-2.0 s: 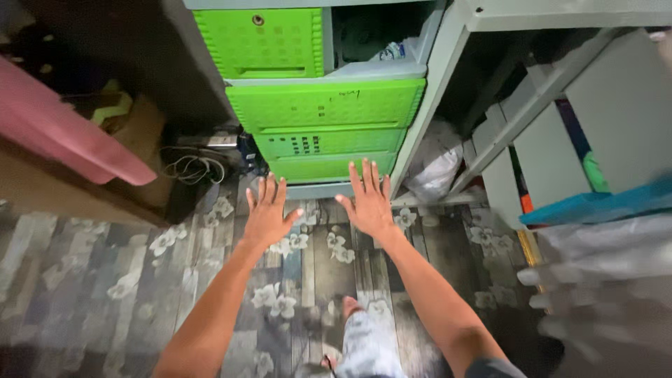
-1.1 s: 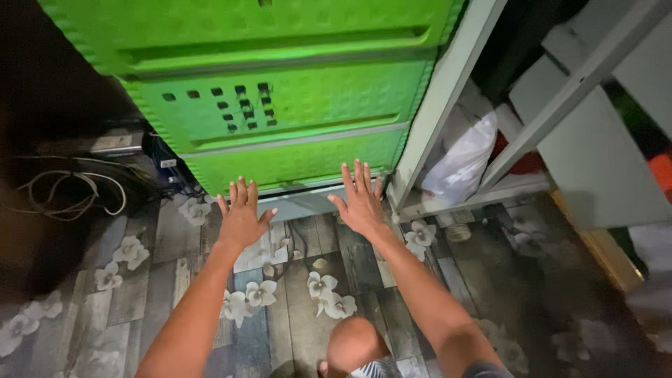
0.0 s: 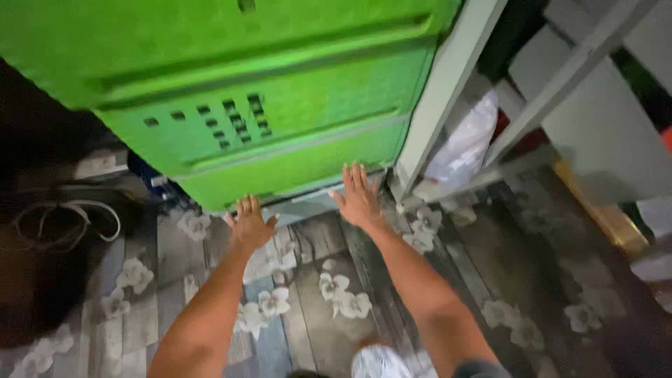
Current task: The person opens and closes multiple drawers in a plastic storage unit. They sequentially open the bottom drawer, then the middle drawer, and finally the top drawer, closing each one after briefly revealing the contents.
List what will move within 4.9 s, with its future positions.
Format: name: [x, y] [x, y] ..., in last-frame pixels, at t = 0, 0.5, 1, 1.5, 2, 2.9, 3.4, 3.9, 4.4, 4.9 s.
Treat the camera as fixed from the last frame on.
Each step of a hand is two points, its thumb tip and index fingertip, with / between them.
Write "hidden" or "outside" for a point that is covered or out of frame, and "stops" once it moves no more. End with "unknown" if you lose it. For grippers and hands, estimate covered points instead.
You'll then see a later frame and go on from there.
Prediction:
pale blue-grey plastic drawer: [304, 207] [304, 207] [304, 207] [304, 207] [320, 208] [325, 215] [326, 232] [337, 251] [342, 263] [344, 273]
left hand: [277, 216]/[253, 194] [282, 220]/[257, 198] [276, 210]/[249, 197] [241, 218]/[254, 216] [245, 216]/[261, 211] [228, 227]/[268, 222] [233, 252]/[267, 248] [235, 271]/[273, 266] [242, 284]/[278, 278] [244, 299]/[277, 287]
right hand: [331, 192]/[346, 165] [336, 197]/[350, 173] [338, 197]/[355, 174] [387, 188]/[364, 193] [386, 185]/[365, 192] [402, 189]/[369, 195] [408, 211]/[374, 215] [418, 230]/[382, 235] [428, 243]/[389, 247] [430, 252]/[391, 259]

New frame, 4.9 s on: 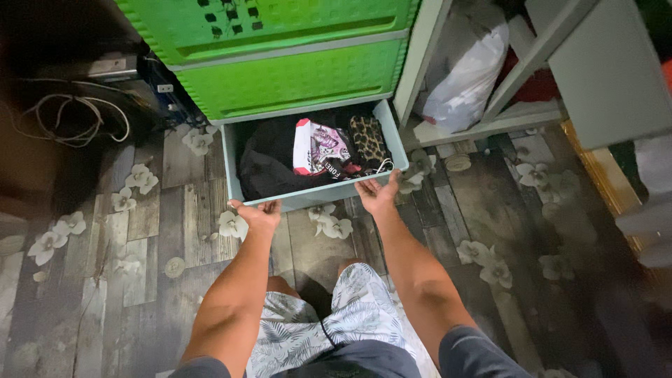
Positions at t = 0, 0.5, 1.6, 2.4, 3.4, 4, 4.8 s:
pale blue-grey plastic drawer: [315, 176] [314, 183] [312, 189] [304, 204] stops
plain green drawer: [297, 82] [297, 82] [297, 82] [297, 82] [297, 82] [285, 93] [282, 97]
left hand: [228, 201]/[259, 195] [229, 213]/[263, 201] [227, 216]/[262, 207] [205, 158]/[247, 158] [257, 119]/[256, 114] [233, 113]/[261, 113] [218, 113]/[258, 115]
right hand: [400, 171]/[366, 178] [400, 184]/[368, 191] [398, 192]/[367, 203] [389, 138]/[361, 146] [328, 109]/[328, 106] [356, 101]/[326, 105] [357, 102]/[324, 110]

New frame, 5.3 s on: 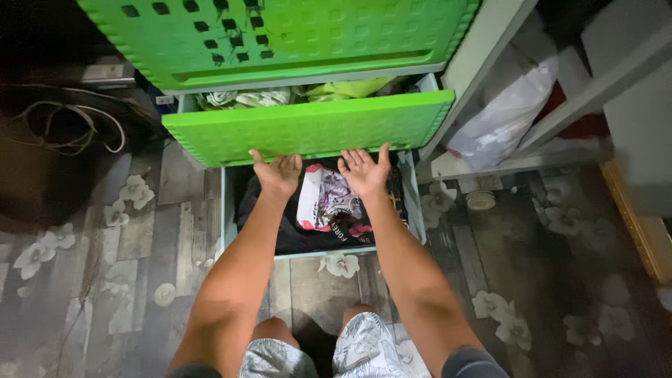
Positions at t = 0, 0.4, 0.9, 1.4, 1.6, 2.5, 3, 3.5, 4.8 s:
plain green drawer: [313, 130] [315, 146] [321, 184] [319, 203] [316, 204] [314, 206] [312, 214] [312, 215] [307, 237]
left hand: [248, 150]/[285, 148] [260, 165]/[288, 162] [266, 198]/[294, 194] [268, 213]/[295, 209] [267, 215]/[293, 213] [267, 218]/[291, 218] [269, 225]/[292, 222] [267, 225]/[294, 219] [264, 219]/[294, 215]
right hand: [388, 144]/[353, 145] [393, 159]/[356, 160] [396, 187]/[363, 189] [394, 205]/[364, 206] [391, 210]/[362, 212] [392, 212]/[362, 215] [388, 223]/[363, 226] [392, 218]/[366, 219] [405, 219]/[370, 216]

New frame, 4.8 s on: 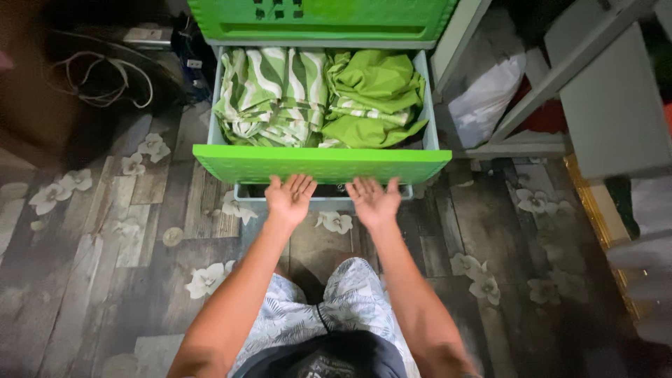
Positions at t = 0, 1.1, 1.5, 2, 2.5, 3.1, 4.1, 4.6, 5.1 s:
green drawer with black-marked squares: [321, 16] [321, 16] [321, 16] outside outside outside [352, 44] stops
left hand: [272, 175]/[298, 174] [307, 43]/[297, 26] [256, 41]/[284, 31] [253, 36]/[288, 26] [251, 36]/[290, 33] [258, 37]/[293, 41] [258, 92]/[294, 94] [259, 100]/[293, 103] [258, 102]/[292, 105]
right hand: [400, 178]/[368, 178] [361, 54]/[380, 25] [431, 41]/[394, 31] [426, 32]/[385, 26] [410, 23]/[378, 26] [400, 34]/[377, 36] [398, 92]/[378, 93] [397, 101]/[377, 102] [396, 100]/[375, 101]

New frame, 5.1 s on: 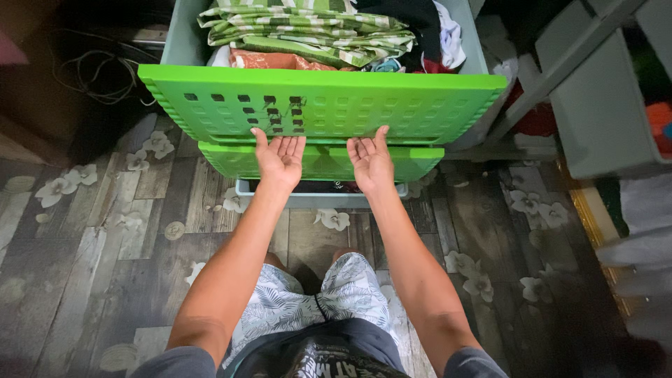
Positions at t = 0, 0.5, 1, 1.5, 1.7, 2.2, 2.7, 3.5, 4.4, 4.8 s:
green drawer with black-marked squares: [323, 102] [332, 91] stops
left hand: [252, 130]/[286, 131] [263, 133]/[287, 132] [305, 103]/[274, 61] [319, 54]/outside [312, 10]/outside outside outside outside outside outside
right hand: [386, 128]/[365, 129] [384, 124]/[366, 125] [374, 91]/[389, 58] [363, 46]/outside [363, 11]/outside outside outside outside outside outside

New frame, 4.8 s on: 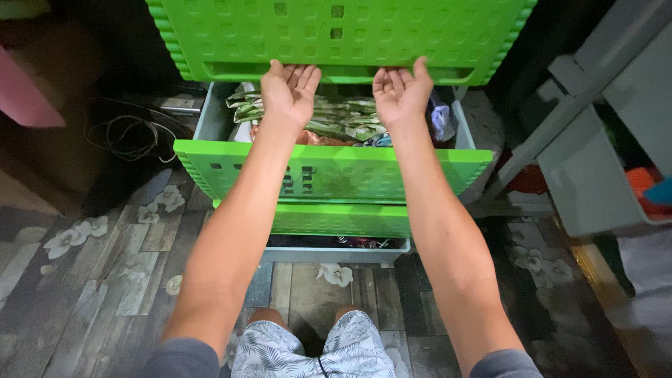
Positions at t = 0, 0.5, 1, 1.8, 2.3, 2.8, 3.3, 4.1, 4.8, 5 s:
green drawer with handwriting: [340, 34] [339, 38] [339, 42] [347, 47] [329, 51] stops
left hand: [269, 60]/[298, 55] [271, 66]/[293, 63] [267, 59]/[291, 58] [275, 74]/[301, 75] [236, 61]/[286, 68] [208, 59]/[262, 64] [200, 141]/[255, 135] [342, 215]/[310, 146] [411, 206]/[368, 124] [406, 174]/[349, 129]
right hand: [425, 57]/[397, 57] [420, 67]/[397, 67] [423, 71]/[400, 70] [430, 89]/[407, 88] [445, 75]/[402, 74] [425, 60]/[380, 54] [459, 152]/[409, 141] [513, 199]/[518, 145] [475, 205]/[516, 117] [515, 194]/[528, 115]

